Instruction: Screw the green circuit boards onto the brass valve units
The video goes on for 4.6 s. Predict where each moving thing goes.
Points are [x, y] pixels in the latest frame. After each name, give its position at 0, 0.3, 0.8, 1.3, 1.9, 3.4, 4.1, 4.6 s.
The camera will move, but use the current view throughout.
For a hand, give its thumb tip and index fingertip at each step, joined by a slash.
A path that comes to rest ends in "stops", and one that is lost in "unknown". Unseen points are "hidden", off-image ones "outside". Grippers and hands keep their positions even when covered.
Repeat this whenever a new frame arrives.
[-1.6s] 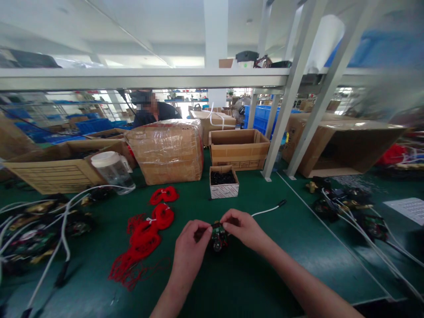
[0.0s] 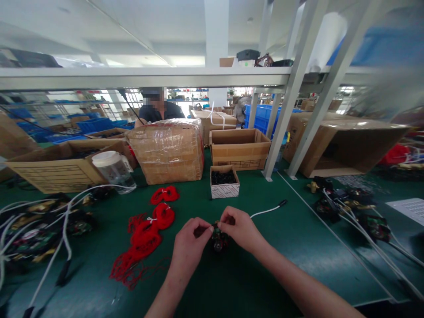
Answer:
left hand: [211, 228]/[210, 232] [210, 229]/[209, 232] [209, 234]/[210, 229] [209, 239]/[210, 229] [208, 233]/[211, 229] [210, 229]/[212, 232] [210, 230]/[211, 232] [209, 233]/[212, 229]
right hand: [220, 226]/[222, 226] [222, 226]/[222, 226] [226, 230]/[222, 226] [229, 232]/[222, 225] [227, 228]/[222, 226] stops

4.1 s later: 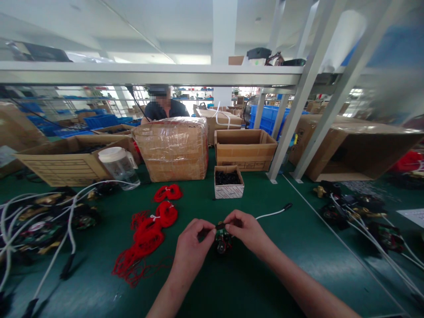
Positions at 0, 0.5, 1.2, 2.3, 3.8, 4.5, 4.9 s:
small black plastic part: hidden hidden hidden hidden hidden [223, 172] [234, 214]
left hand: [214, 231]/[215, 233] [213, 234]/[216, 230] [211, 240]/[215, 230] [217, 252]/[215, 230] [214, 264]/[214, 228] stops
right hand: [227, 228]/[225, 226] [229, 228]/[225, 225] [229, 230]/[225, 225] [233, 250]/[225, 225] [218, 179]/[219, 178] [225, 173]/[223, 175] [236, 219]/[232, 203]

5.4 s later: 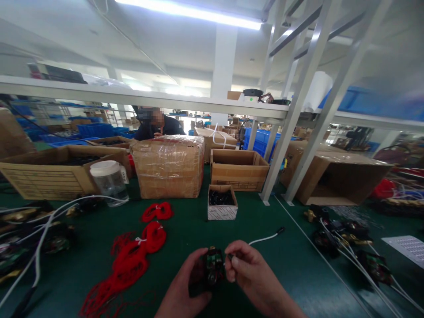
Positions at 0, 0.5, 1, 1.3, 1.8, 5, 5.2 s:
black valve unit with green circuit board and white cable: [213, 267] [213, 269] [214, 266] [214, 267] [215, 267] [258, 209] [258, 209]
small black plastic part: [229, 257] [223, 264] [219, 266] [219, 267] hidden hidden hidden
left hand: [203, 298]/[207, 253] [208, 292]/[211, 251] [207, 288]/[213, 251] [208, 287]/[213, 253] [208, 287]/[210, 249] outside unknown
right hand: [232, 261]/[228, 255] [228, 272]/[218, 263] [225, 269]/[224, 274] [222, 271]/[224, 274] [260, 260]/[249, 256] unknown

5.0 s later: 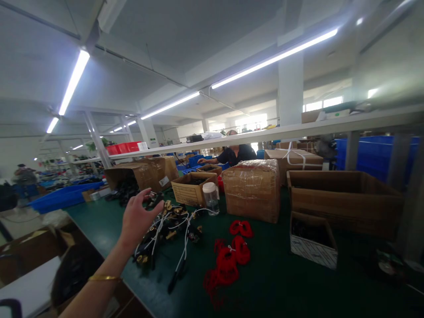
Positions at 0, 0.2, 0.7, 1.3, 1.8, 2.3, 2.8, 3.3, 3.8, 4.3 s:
black valve unit with green circuit board and white cable: [150, 203] [139, 194] [128, 191] [280, 293] [310, 313] outside outside [317, 317] stops
left hand: [162, 201]/[150, 190] [148, 192]/[134, 181] [116, 181]/[124, 169] [270, 265]/[268, 272] outside/[296, 276] outside/[311, 292] outside/[316, 290] [234, 310]/[244, 301] [267, 314]/outside outside

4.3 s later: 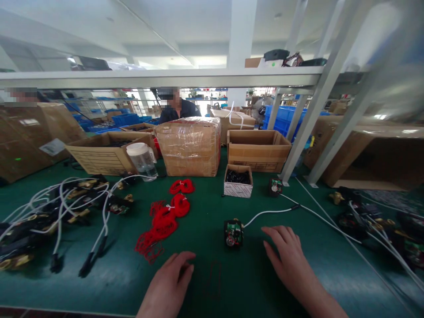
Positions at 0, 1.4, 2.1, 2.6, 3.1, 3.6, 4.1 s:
thin red rubber gasket: [215, 277] [215, 277] [207, 299] [223, 295] hidden hidden hidden
left hand: [189, 266]/[195, 260] [183, 296]/[193, 272] [190, 278]/[194, 284] [202, 304]/[203, 295] unknown
right hand: [267, 242]/[261, 232] [246, 295]/[224, 285] [223, 298]/[221, 299] [251, 280]/[242, 280] [251, 288]/[240, 288] [249, 286]/[240, 289] [244, 267]/[235, 270]

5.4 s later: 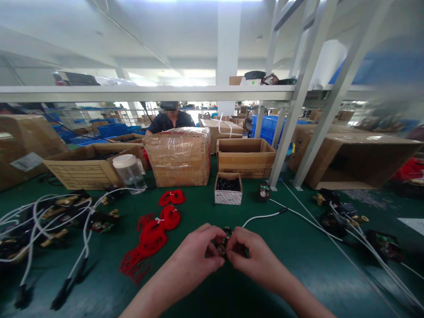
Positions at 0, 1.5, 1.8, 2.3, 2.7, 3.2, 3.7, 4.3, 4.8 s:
thin red rubber gasket: [225, 252] [223, 237] [223, 236] [222, 235] stops
left hand: [219, 261]/[229, 246] [212, 238]/[221, 235] [213, 236]/[223, 234] [213, 234]/[221, 231] [212, 232]/[220, 229] [214, 233]/[220, 232] [214, 234]/[219, 231] [217, 231]/[219, 231] [218, 230]/[218, 232]
right hand: [231, 257]/[230, 258] [234, 237]/[231, 241] [233, 235]/[230, 240] [233, 235]/[229, 240] [233, 234]/[229, 237] [233, 232]/[227, 233] [233, 233]/[227, 233] [232, 232]/[228, 232] [230, 227]/[227, 231]

